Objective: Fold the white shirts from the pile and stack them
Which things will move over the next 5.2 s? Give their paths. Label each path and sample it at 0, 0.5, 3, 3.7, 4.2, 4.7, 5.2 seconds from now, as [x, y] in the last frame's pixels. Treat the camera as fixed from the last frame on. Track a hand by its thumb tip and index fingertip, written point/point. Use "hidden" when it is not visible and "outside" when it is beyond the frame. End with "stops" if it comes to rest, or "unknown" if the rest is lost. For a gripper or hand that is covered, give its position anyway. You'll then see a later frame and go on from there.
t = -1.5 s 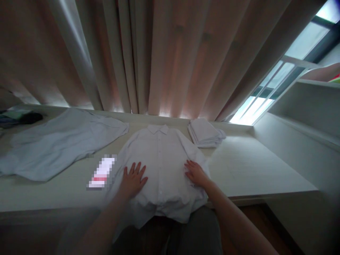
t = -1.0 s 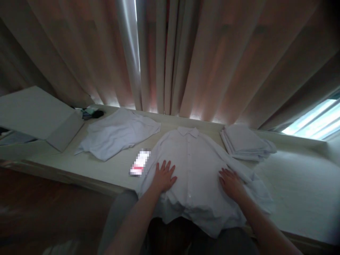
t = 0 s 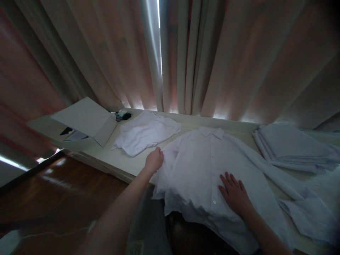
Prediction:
white button-up shirt: [211, 176] [212, 171] [209, 165] [211, 169] [212, 163] [210, 161] [211, 160]
left hand: [161, 152]/[160, 153] [148, 124]/[150, 120] [124, 142]/[117, 140] [203, 165]/[202, 156] [205, 150]/[203, 144] [201, 142]/[197, 135] [205, 146]/[202, 138]
right hand: [221, 188]/[222, 176] [220, 189]/[221, 177] [220, 189]/[221, 176] [221, 183]/[222, 173] [224, 156]/[225, 151] [221, 144]/[225, 140] [220, 148]/[222, 142]

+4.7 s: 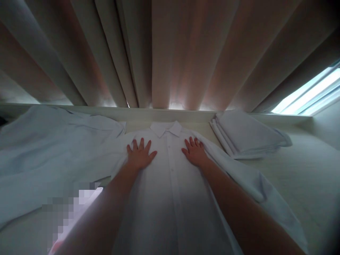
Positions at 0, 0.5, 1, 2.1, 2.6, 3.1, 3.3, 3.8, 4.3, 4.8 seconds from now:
white button-up shirt: [172, 180] [173, 184] [173, 193] [174, 215] [175, 222] [175, 221] [175, 223] [176, 228] stops
left hand: [156, 152]/[150, 141] [162, 162]/[156, 148] [154, 192]/[148, 173] outside/[127, 227] outside/[136, 243] outside/[134, 247] unknown
right hand: [183, 148]/[186, 140] [183, 160]/[184, 147] [182, 190]/[184, 170] [223, 245]/[218, 214] outside/[219, 228] outside/[222, 233] unknown

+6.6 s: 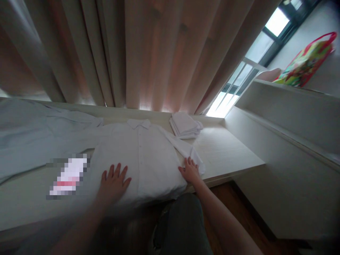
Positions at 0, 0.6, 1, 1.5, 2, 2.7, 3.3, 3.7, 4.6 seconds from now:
white button-up shirt: [140, 159] [139, 161] [139, 160] [139, 159] [137, 161] [129, 164] [129, 168] [132, 166] [139, 160]
left hand: [129, 179]/[126, 167] [128, 182]/[125, 169] [126, 183]/[124, 171] [126, 182]/[125, 170] [126, 184]/[124, 171] [120, 191]/[122, 177] [114, 207]/[112, 208] [122, 185]/[123, 174] [144, 145]/[144, 143]
right hand: [181, 167]/[186, 159] [212, 144]/[209, 142] unknown

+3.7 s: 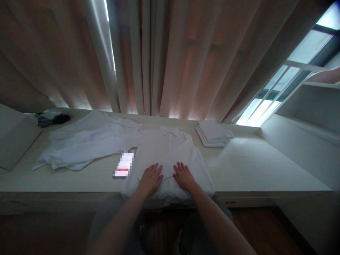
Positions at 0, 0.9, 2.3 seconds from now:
left hand: [162, 176]/[162, 168] [176, 147]/[175, 146] [187, 135]/[187, 135]
right hand: [174, 175]/[174, 166] [201, 153]/[198, 147] [202, 150]/[201, 151]

